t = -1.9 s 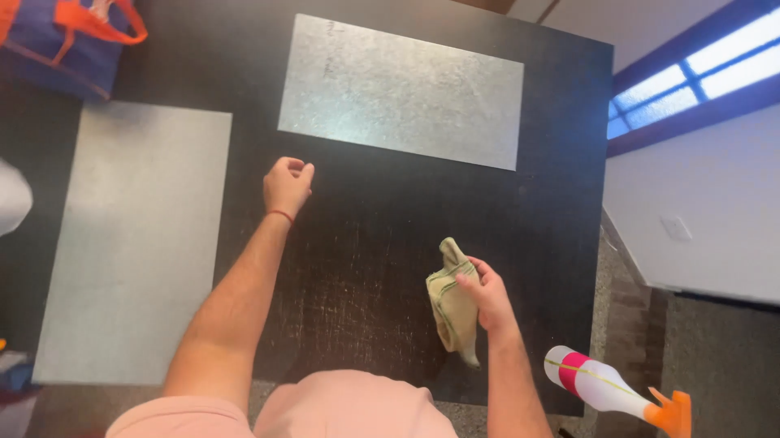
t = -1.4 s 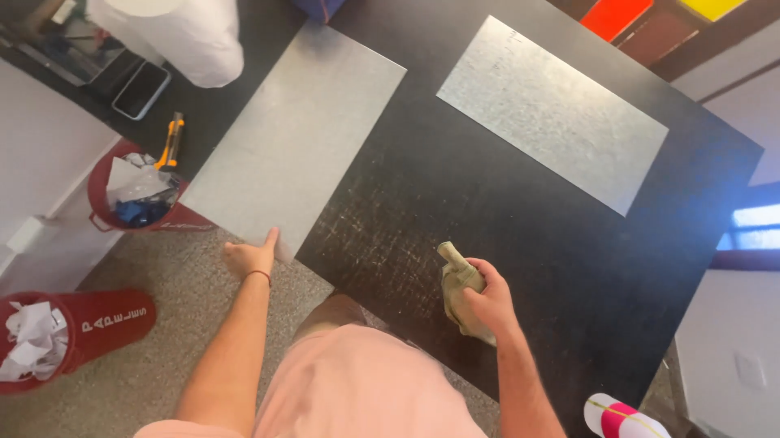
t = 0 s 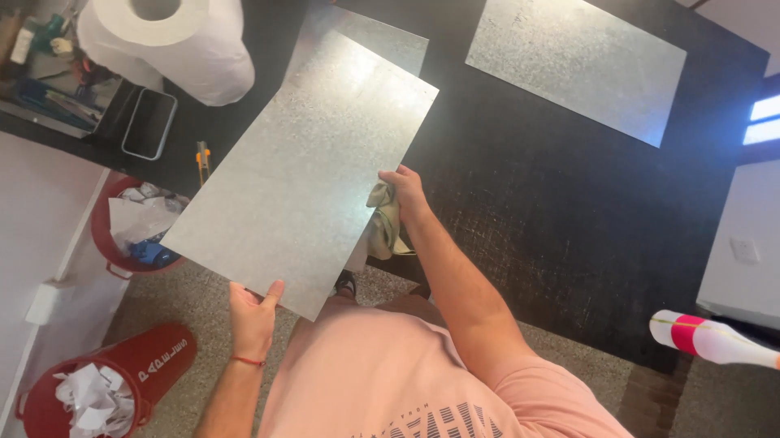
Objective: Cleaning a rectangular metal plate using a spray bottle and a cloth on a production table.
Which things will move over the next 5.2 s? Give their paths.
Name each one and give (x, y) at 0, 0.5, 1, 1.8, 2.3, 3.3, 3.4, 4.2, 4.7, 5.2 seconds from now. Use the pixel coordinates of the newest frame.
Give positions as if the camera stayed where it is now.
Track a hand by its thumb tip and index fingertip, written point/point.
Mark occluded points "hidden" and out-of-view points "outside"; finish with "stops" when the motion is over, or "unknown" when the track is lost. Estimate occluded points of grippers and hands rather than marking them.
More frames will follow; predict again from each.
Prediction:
rectangular metal plate: (305, 170) (495, 233) (499, 242) (522, 247) stops
green cloth: (385, 221) (496, 324) (524, 355) (505, 266) (464, 276) (430, 230) (430, 231) (426, 223) (431, 233) (440, 235)
spray bottle with orange trigger: (719, 342) (719, 342) (719, 342) (719, 342) (692, 344) (593, 289) (566, 284) (533, 322) (584, 368) (630, 382)
left hand: (272, 290)/(252, 283) (406, 246)/(399, 221) (411, 233)/(396, 208) (504, 260)/(496, 252) (458, 266)/(442, 264) (412, 223)/(405, 216) (418, 218)/(411, 210) (398, 267)/(402, 259) (419, 281)/(420, 274) (428, 277)/(428, 271)
right hand: (383, 175)/(384, 168) (515, 291)/(520, 292) (519, 315)/(512, 322) (766, 352)/outside (703, 291)/(700, 291) (566, 249)/(575, 260) (552, 246)/(560, 256) (500, 290)/(509, 298) (575, 329)/(581, 345) (640, 330)/(642, 346)

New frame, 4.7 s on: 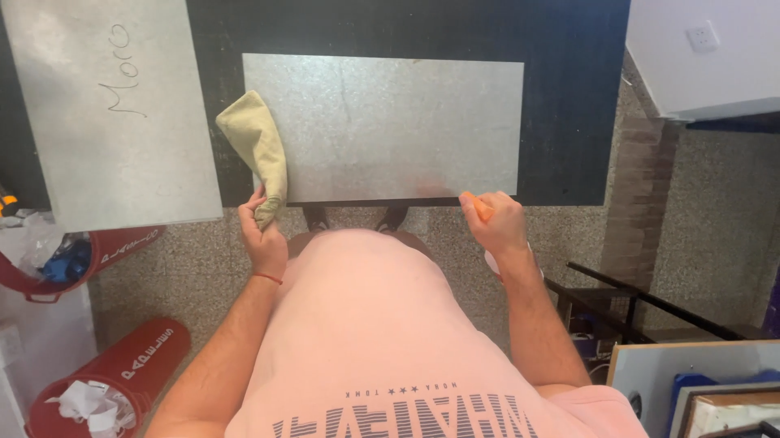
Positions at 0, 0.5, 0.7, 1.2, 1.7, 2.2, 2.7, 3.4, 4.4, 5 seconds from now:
green cloth: (258, 151) (266, 150) (267, 148) (265, 161) (364, 172) (421, 180) (422, 175) (410, 167) (430, 198) (387, 159)
spray bottle with orange trigger: (492, 235) (542, 232) (544, 208) (548, 166) (612, 140) stops
left hand: (268, 209)/(266, 201) (273, 202)/(272, 195) (270, 201)/(268, 196) (252, 203)/(249, 196) (332, 163)/(329, 163) (422, 152)/(419, 143) (421, 159)/(419, 144) (422, 185)/(419, 171) (400, 154)/(367, 119) (259, 184)/(252, 109)
right hand: (463, 200)/(475, 215) (532, 176)/(539, 193) (535, 149)/(540, 166) (542, 115)/(550, 126) (642, 118)/(682, 100) (455, 182)/(452, 179) (480, 149)/(475, 135) (467, 184)/(478, 138) (448, 183)/(407, 181) (351, 163)/(348, 144)

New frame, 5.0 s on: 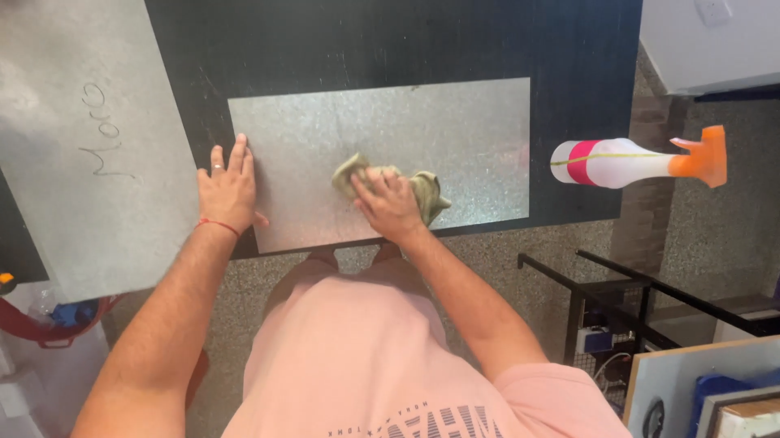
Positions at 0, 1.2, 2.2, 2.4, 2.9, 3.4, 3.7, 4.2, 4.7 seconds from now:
green cloth: (392, 192) (482, 132) (501, 167) (415, 189) (417, 215) (476, 227) (500, 232) (517, 229) (531, 197)
left hand: (262, 228)/(247, 152) (262, 233)/(246, 157) (263, 234)/(241, 159) (264, 232)/(243, 159) (263, 231)/(248, 156) (266, 227)/(242, 155) (265, 227)/(240, 156) (264, 226)/(240, 155) (406, 224)/(386, 155)
right hand: (355, 200)/(351, 180) (456, 117)/(462, 120) (470, 157)/(476, 139) (384, 184)/(389, 191) (381, 213)/(381, 199) (449, 228)/(452, 210) (472, 231)/(480, 213) (491, 224)/(501, 230) (505, 182)/(514, 171)

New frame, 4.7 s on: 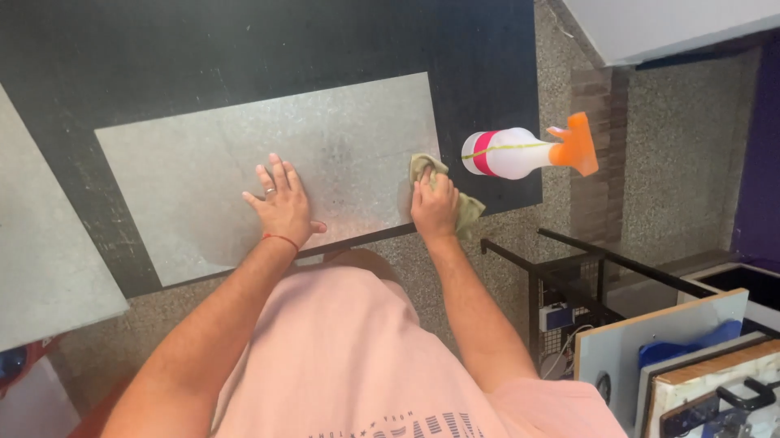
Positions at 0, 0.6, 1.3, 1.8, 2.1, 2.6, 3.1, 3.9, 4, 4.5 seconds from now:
green cloth: (445, 195) (387, 184) (426, 149) (412, 176) (358, 190) (338, 233) (272, 134) (163, 159) (184, 203) (241, 257)
left hand: (322, 236)/(288, 167) (323, 237)/(286, 170) (326, 235)/(290, 169) (327, 235)/(290, 170) (326, 235)/(290, 169) (327, 200)/(293, 168) (223, 278)/(203, 260) (219, 299)/(201, 261) (226, 301)/(204, 262) (125, 286)/(140, 264)
right hand: (417, 183)/(425, 170) (352, 196)/(345, 182) (400, 140)/(404, 133) (382, 181)/(381, 175) (325, 203)/(317, 192) (281, 257)/(268, 247) (237, 147)/(227, 129) (124, 180)/(118, 170) (158, 233)/(140, 221) (213, 285)/(198, 275)

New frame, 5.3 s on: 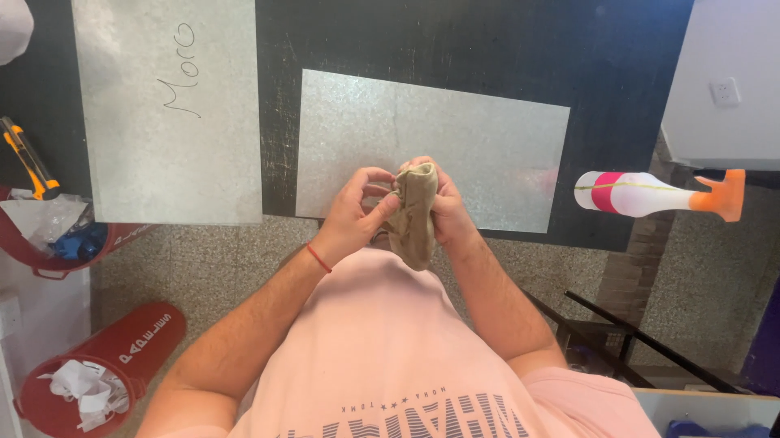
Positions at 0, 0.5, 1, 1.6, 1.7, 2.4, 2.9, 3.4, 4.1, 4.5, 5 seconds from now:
green cloth: (414, 213) (444, 225) (413, 202) (413, 133) (388, 154) (399, 15) (311, 60) (366, 166) (426, 107) (439, 81) (594, 98)
left hand: (401, 199)/(393, 182) (329, 177)/(342, 194) (333, 172)/(345, 169) (390, 231)/(395, 195) (374, 227)/(389, 200) (420, 141)/(434, 111) (338, 124)/(332, 89) (381, 227)/(362, 188) (350, 156)/(339, 123) stops
right hand: (408, 191)/(416, 184) (463, 181)/(466, 153) (416, 185)/(412, 171) (425, 162)/(426, 146) (414, 159)/(414, 135) (417, 164)/(420, 149) (418, 161)/(416, 135) (416, 160)/(414, 136) (359, 177)/(396, 139) (365, 130)/(368, 100) (530, 131)/(550, 111)

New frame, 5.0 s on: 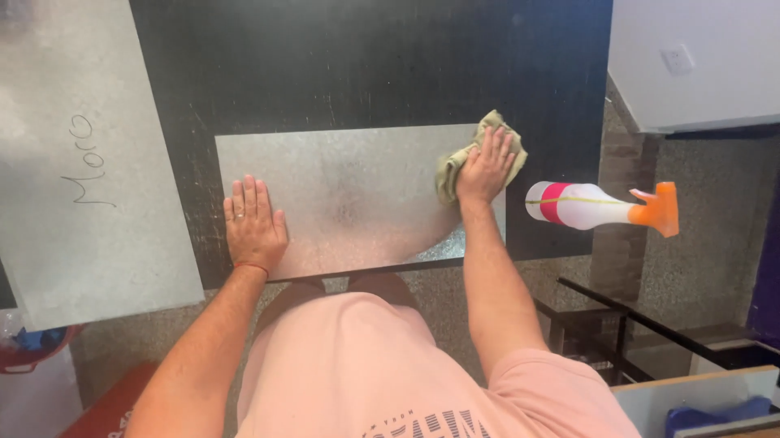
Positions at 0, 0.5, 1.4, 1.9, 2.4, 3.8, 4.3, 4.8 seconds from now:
rectangular metal plate: (366, 198) (366, 198) (368, 199) (366, 220) (399, 228) (364, 199) (366, 200) (354, 224)
green cloth: (483, 158) (433, 250) (587, 289) stops
spray bottle with orange trigger: (597, 208) (597, 208) (597, 208) (597, 208) (597, 208) (597, 208) (596, 202) (419, 263)
left hand: (282, 211)/(262, 180) (281, 209)/(259, 178) (316, 275)/(312, 243) (300, 291)/(311, 275) (235, 253)/(259, 245) (233, 186)/(216, 182) (220, 184)/(217, 176) (167, 185)/(217, 181)
right hand: (473, 148)/(489, 126) (390, 231)/(386, 206) (481, 253)/(501, 231) (462, 269)/(460, 248) (531, 225)/(531, 223) (493, 170)/(514, 159) (643, 186)/(646, 172) (349, 225)/(365, 232)

